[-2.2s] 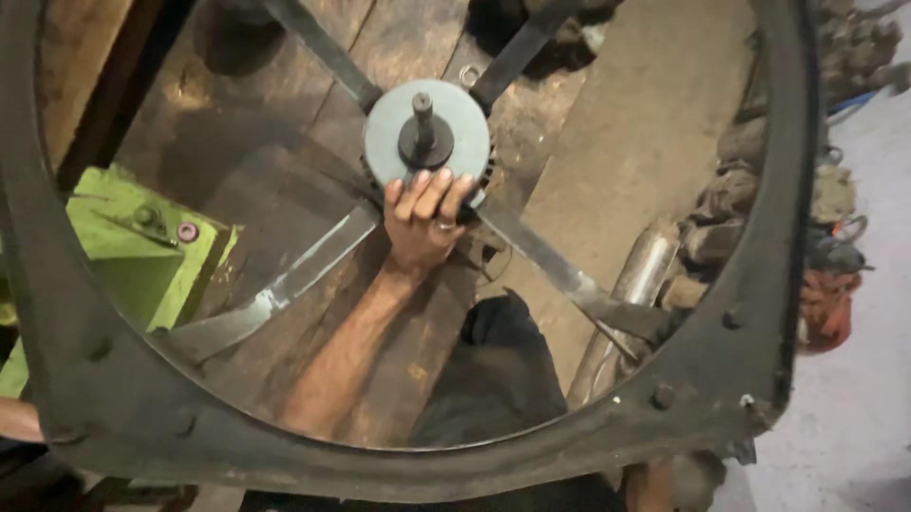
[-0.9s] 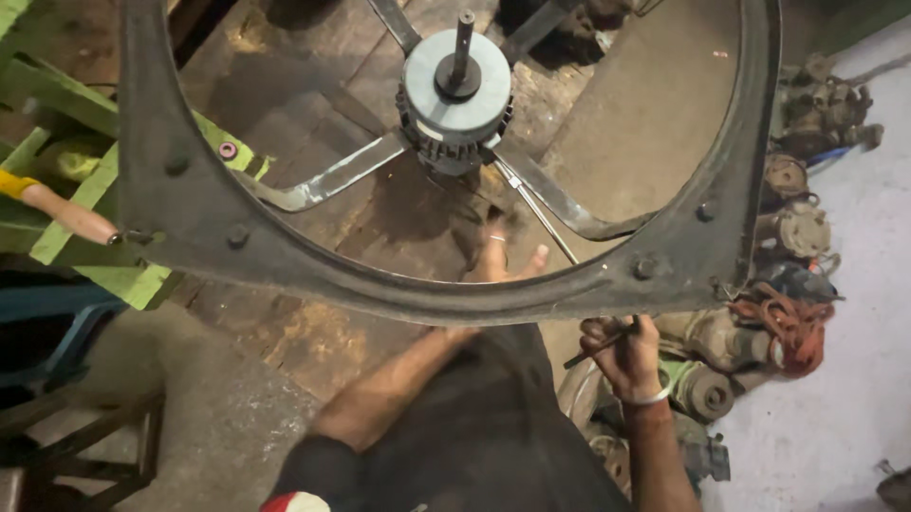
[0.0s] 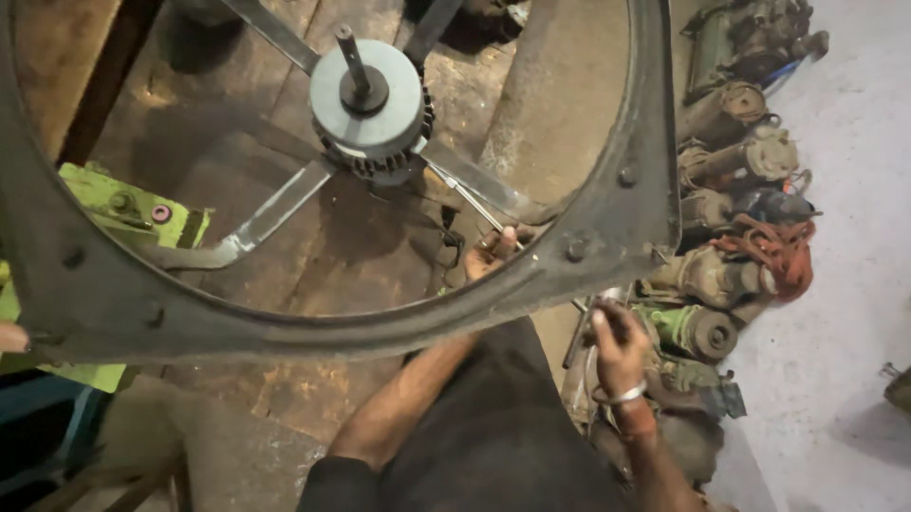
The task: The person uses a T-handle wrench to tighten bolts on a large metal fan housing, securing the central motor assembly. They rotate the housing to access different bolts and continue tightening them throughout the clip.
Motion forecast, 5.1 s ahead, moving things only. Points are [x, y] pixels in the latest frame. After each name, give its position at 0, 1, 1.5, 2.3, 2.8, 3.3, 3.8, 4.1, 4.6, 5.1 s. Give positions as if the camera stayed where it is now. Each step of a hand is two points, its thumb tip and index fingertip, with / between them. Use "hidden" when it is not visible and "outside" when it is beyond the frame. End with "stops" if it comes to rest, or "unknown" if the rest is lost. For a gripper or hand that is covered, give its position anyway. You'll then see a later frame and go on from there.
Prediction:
left hand: [511, 230]/[523, 235] [511, 231]/[521, 238] [510, 222]/[527, 232] [503, 221]/[520, 233] [505, 223]/[519, 233] [508, 220]/[508, 236] [507, 219]/[517, 227] [511, 221]/[514, 238] [507, 219]/[512, 235] [411, 173]/[403, 168]
right hand: [607, 316]/[598, 313] [583, 303]/[578, 292] [583, 300]/[582, 287] [582, 290]/[572, 283] [587, 312]/[604, 289] [610, 320]/[627, 303] [605, 297]/[592, 297] [600, 321]/[614, 303] [630, 303]/[628, 289] [587, 291]/[586, 279]

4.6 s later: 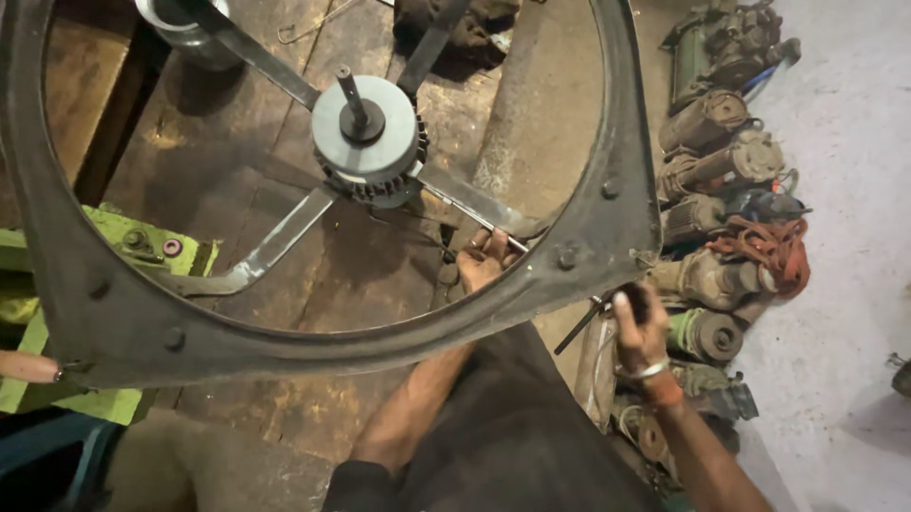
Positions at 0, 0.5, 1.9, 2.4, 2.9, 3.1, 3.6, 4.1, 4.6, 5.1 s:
metal T-handle socket wrench: [510, 240] [511, 238] [492, 264] [503, 256] [499, 258] [505, 245] [511, 247] [519, 245] [527, 249] [549, 260]
left hand: [501, 228]/[506, 243] [405, 189]/[397, 185] [392, 78]/[341, 75] [377, 94]/[358, 89] [378, 105]/[359, 85] [396, 121]/[352, 82] [418, 212]/[366, 98] [428, 197]/[374, 116] [381, 110]/[359, 95] [359, 84]/[350, 91]
right hand: [625, 300]/[623, 288] [583, 293]/[581, 281] [544, 304]/[549, 299] [557, 304]/[569, 304] [564, 297]/[566, 297] [575, 286]/[570, 275] [574, 288]/[570, 284] [566, 287]/[569, 277] [576, 286]/[570, 273] [585, 293]/[584, 280]

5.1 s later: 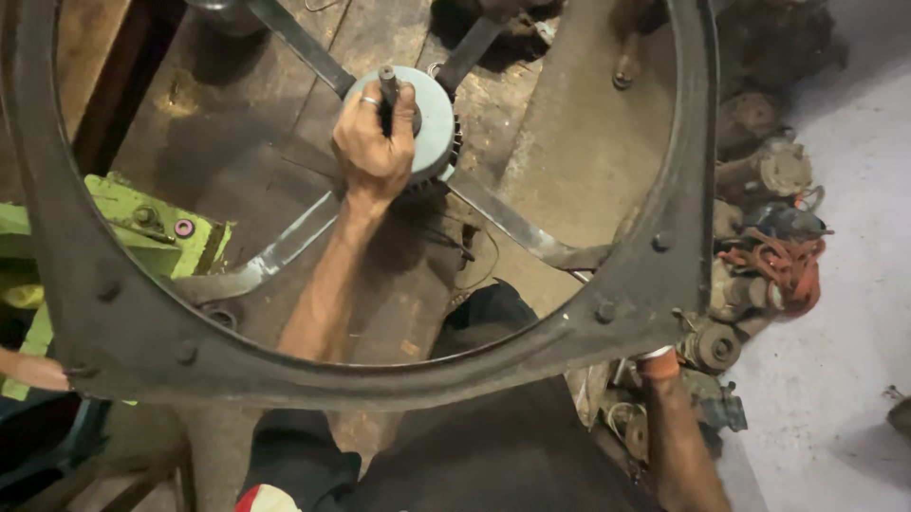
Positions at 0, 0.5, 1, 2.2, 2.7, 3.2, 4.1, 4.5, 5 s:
metal T-handle socket wrench: [576, 276] [561, 275] [544, 274] [570, 291] [581, 292] [546, 282] [547, 274] [561, 282] [556, 294]
large metal fan housing with motor: [399, 122] [394, 120] [406, 132] [408, 136] [411, 127] [423, 143] [403, 133] [411, 150] [405, 140]
left hand: [406, 91]/[393, 94] [404, 95]/[391, 100] [429, 102]/[385, 110] [417, 98]/[417, 74] [418, 97]/[416, 71] [449, 164]/[392, 105] [448, 198]/[444, 151] [435, 114]/[372, 78] [413, 107]/[413, 82]
right hand: [611, 314]/[612, 301] [604, 305]/[605, 292] [592, 323]/[592, 313] [603, 332]/[608, 321] [606, 333]/[612, 325] [597, 323]/[607, 319] [600, 323]/[605, 321] [601, 313]/[607, 305] [592, 348]/[599, 341]

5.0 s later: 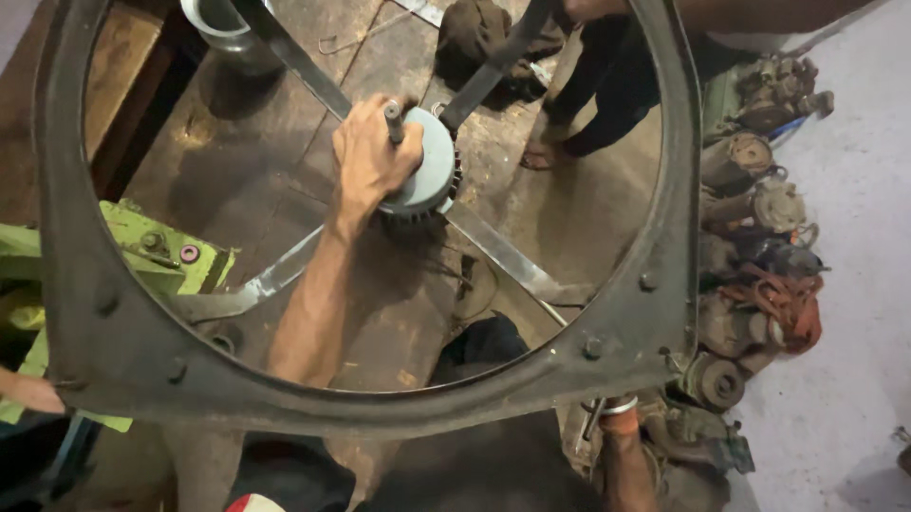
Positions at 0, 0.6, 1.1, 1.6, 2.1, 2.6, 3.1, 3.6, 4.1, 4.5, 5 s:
metal T-handle socket wrench: [551, 311] [536, 306] [544, 304] [536, 298] [536, 296] [552, 307] [540, 303] [535, 283] [574, 298] [566, 307] [552, 294]
large metal fan housing with motor: [403, 156] [401, 162] [417, 140] [404, 146] [405, 155] [406, 149] [404, 152] [399, 148] [419, 154] [402, 157] [402, 147]
left hand: [411, 125]/[413, 102] [412, 125]/[406, 97] [457, 220]/[458, 181] [454, 212]/[451, 185] [428, 133]/[372, 101] [420, 122]/[404, 99] [417, 123]/[400, 99] [406, 129]/[374, 109] [430, 142]/[429, 122] [411, 151]/[420, 129] [353, 144]/[350, 119]
right hand: [586, 366]/[593, 359] [583, 345]/[587, 337] [585, 353]/[590, 347] [580, 351]/[595, 339] [579, 349]/[587, 331] [582, 354]/[593, 343] [574, 347]/[584, 344] [606, 357]/[611, 372] [629, 339]/[636, 362] [608, 341]/[618, 364] [590, 337]/[602, 344]

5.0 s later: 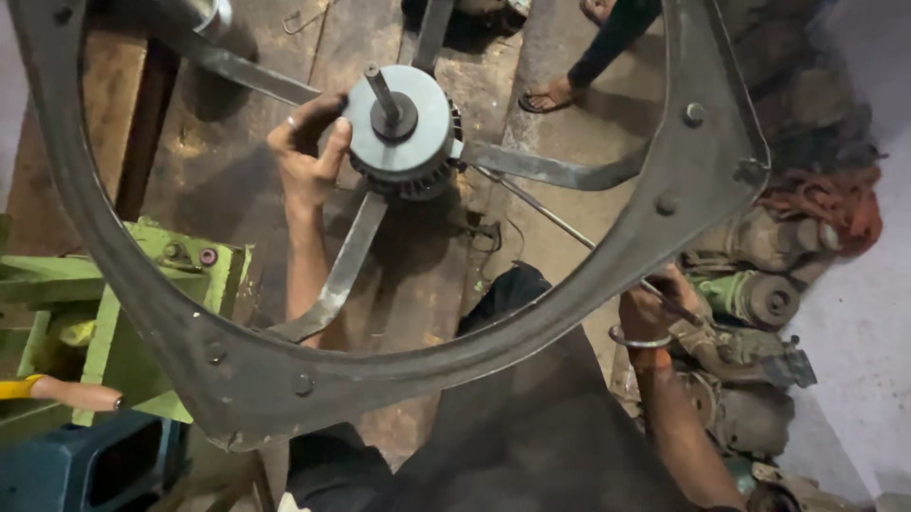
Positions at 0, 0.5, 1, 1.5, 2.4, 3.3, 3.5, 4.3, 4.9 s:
metal T-handle socket wrench: [578, 236] [583, 210] [592, 218] [589, 207] [563, 241] [567, 238] [562, 237] [570, 246] [574, 240]
left hand: [350, 125]/[341, 101] [390, 112]/[391, 79] [409, 96]/[382, 99] [367, 264]/[373, 269] [481, 232]/[458, 172] [468, 163]/[473, 145] [467, 163]/[474, 145] [402, 81]/[398, 59] [409, 85]/[381, 58]
right hand: [625, 270]/[639, 275] [652, 239]/[648, 227] [678, 280]/[692, 239] [672, 233]/[665, 230] [679, 284]/[655, 291] [656, 318]/[696, 267] [614, 322]/[666, 265] [628, 282]/[623, 270] [638, 284]/[634, 267]

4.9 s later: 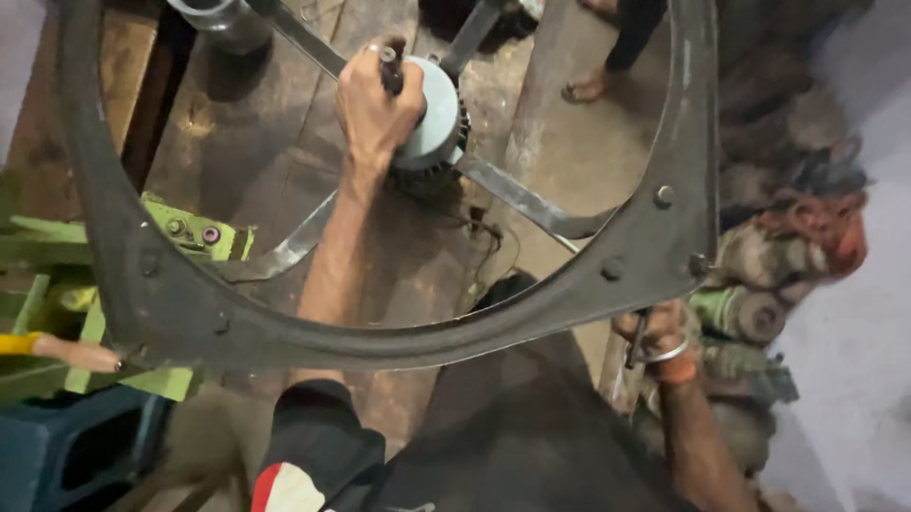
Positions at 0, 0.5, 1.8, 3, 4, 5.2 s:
metal T-handle socket wrench: [565, 243] [561, 252] [571, 239] [566, 229] [563, 236] [602, 237]
left hand: [421, 72]/[398, 43] [473, 182]/[453, 111] [404, 74]/[399, 61] [456, 159]/[402, 99] [450, 167]/[447, 125] [443, 161]/[443, 123]
right hand: [621, 293]/[619, 276] [616, 296]/[615, 290] [630, 281]/[627, 271] [633, 272]/[636, 264] [616, 278]/[620, 266] [651, 236]/[659, 216]

